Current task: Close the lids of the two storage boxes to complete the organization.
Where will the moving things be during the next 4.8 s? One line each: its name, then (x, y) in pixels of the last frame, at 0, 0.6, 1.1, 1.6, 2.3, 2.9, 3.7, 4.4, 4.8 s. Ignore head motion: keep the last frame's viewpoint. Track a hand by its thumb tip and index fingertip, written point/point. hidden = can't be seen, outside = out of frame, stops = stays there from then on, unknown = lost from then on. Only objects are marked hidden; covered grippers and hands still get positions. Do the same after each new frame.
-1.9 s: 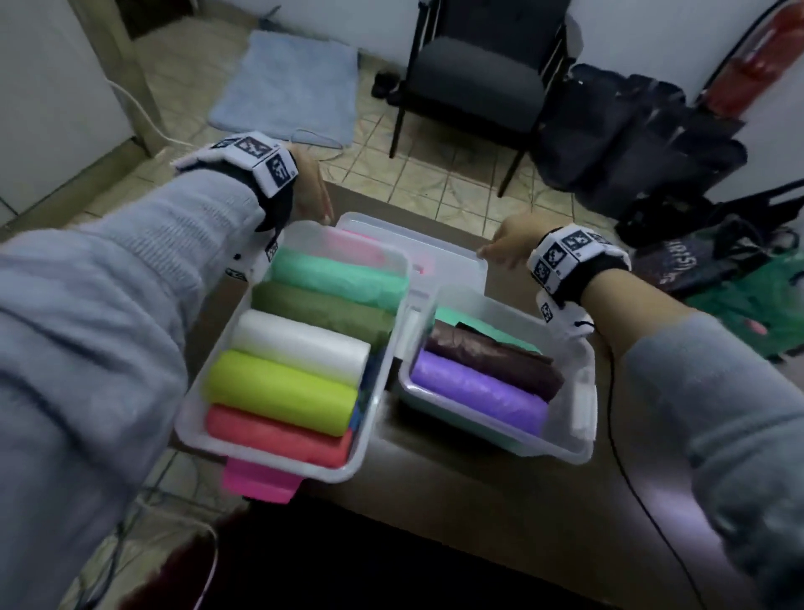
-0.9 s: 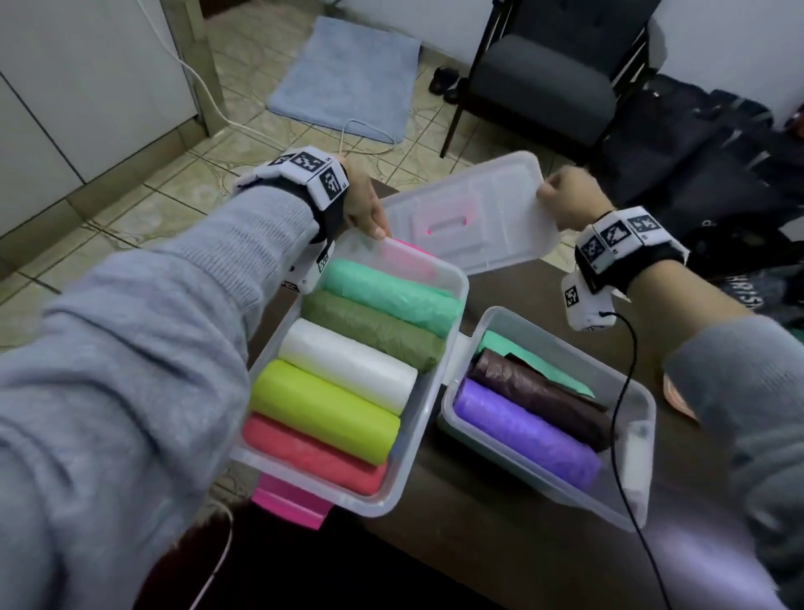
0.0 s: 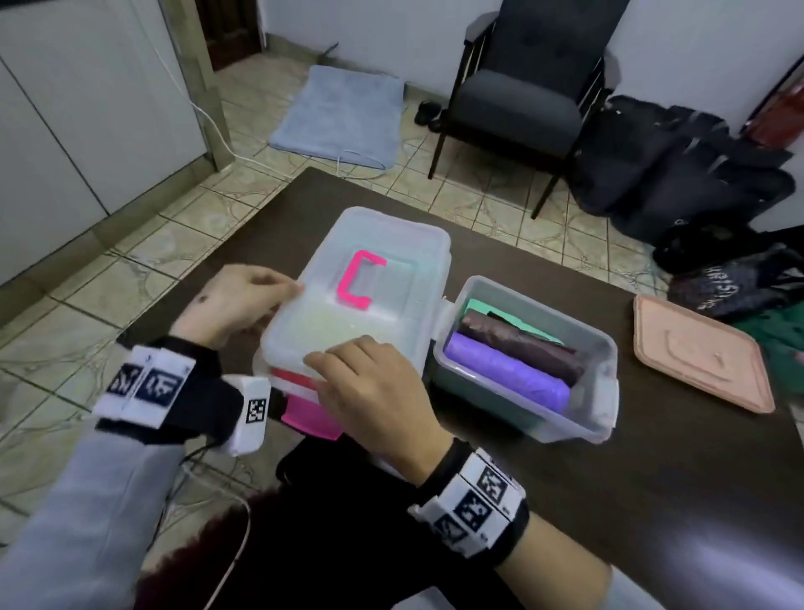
clear lid with pink handle: (364, 289) (366, 303) (404, 286) (399, 252) (376, 261) (374, 262) (374, 261) (383, 252) (377, 254)
large clear box with pink latches: (358, 330) (366, 334) (405, 313) (401, 285) (377, 288) (375, 293) (375, 294) (376, 291) (367, 298)
left hand: (304, 283)/(303, 290) (300, 297)/(276, 316) (352, 265)/(333, 285) (369, 213)/(357, 227) (361, 206)/(353, 192) (414, 260)/(387, 220) (418, 262)/(390, 222) (302, 209)/(306, 176) (296, 218)/(277, 248)
right hand: (319, 376)/(315, 363) (401, 320)/(427, 286) (427, 305)/(468, 277) (481, 237)/(504, 247) (467, 272)/(471, 298) (449, 261)/(479, 290) (454, 271)/(483, 270) (352, 227)/(355, 203) (300, 228)/(321, 204)

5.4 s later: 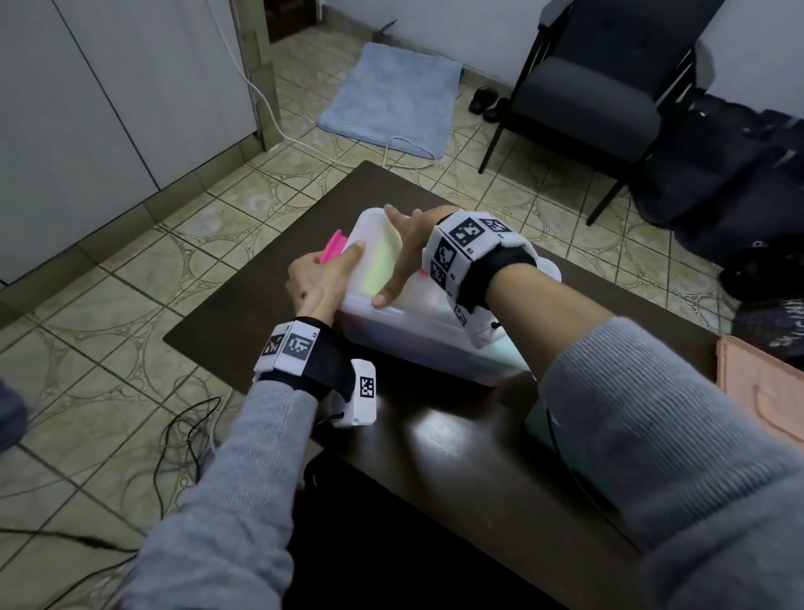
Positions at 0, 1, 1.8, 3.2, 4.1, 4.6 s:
clear lid with pink handle: (433, 279) (441, 271) (420, 266) stops
large clear box with pink latches: (425, 321) (428, 321) (406, 307) stops
peach lid with white handle: (766, 392) (766, 392) (802, 416) outside (680, 390) (665, 391)
small clear box with white latches: (553, 421) (553, 421) (658, 430) (695, 421) (686, 454) (673, 458)
left hand: (357, 236)/(335, 250) (364, 237)/(367, 217) (578, 368)/(585, 332) (613, 360)/(620, 330) (617, 355)/(620, 350) (618, 352)/(605, 344)
right hand: (377, 306)/(393, 216) (414, 287)/(438, 229) outside outside (680, 428)/(676, 397) outside

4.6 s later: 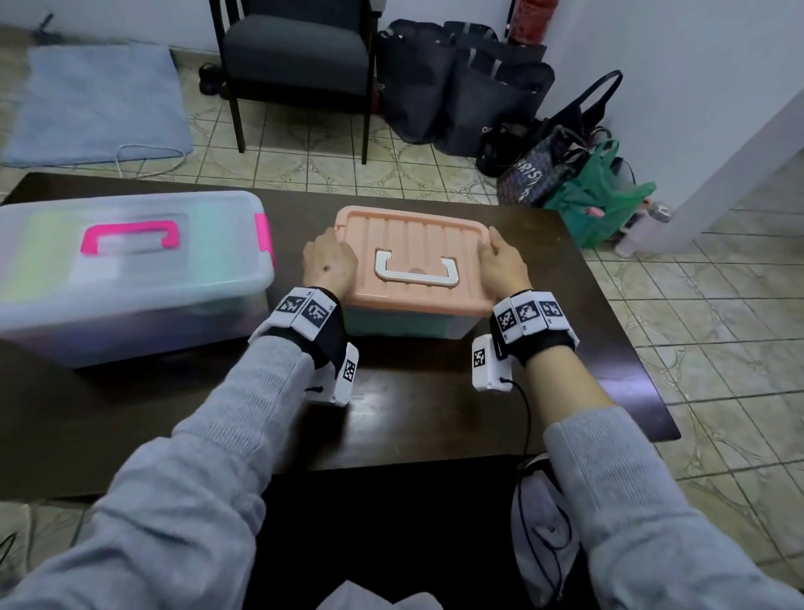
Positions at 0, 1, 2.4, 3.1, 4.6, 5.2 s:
clear lid with pink handle: (126, 252) (126, 252) (126, 252) (126, 252) (126, 252) (175, 217)
large clear box with pink latches: (136, 302) (136, 302) (136, 302) (136, 302) (136, 302) (189, 259)
peach lid with white handle: (415, 259) (412, 262) (407, 259) (406, 258) (409, 262) (382, 227)
small clear box with white latches: (412, 302) (409, 305) (408, 302) (405, 299) (409, 306) (387, 271)
left hand: (335, 242)/(333, 242) (339, 247)/(334, 250) (318, 273)/(332, 262) (338, 245)/(338, 247) (283, 206)/(272, 176) (234, 214)/(189, 193)
right hand: (482, 244)/(488, 231) (483, 238)/(495, 258) (332, 253)/(336, 217) (321, 260)/(339, 217) (345, 261)/(372, 222) (334, 241)/(375, 204)

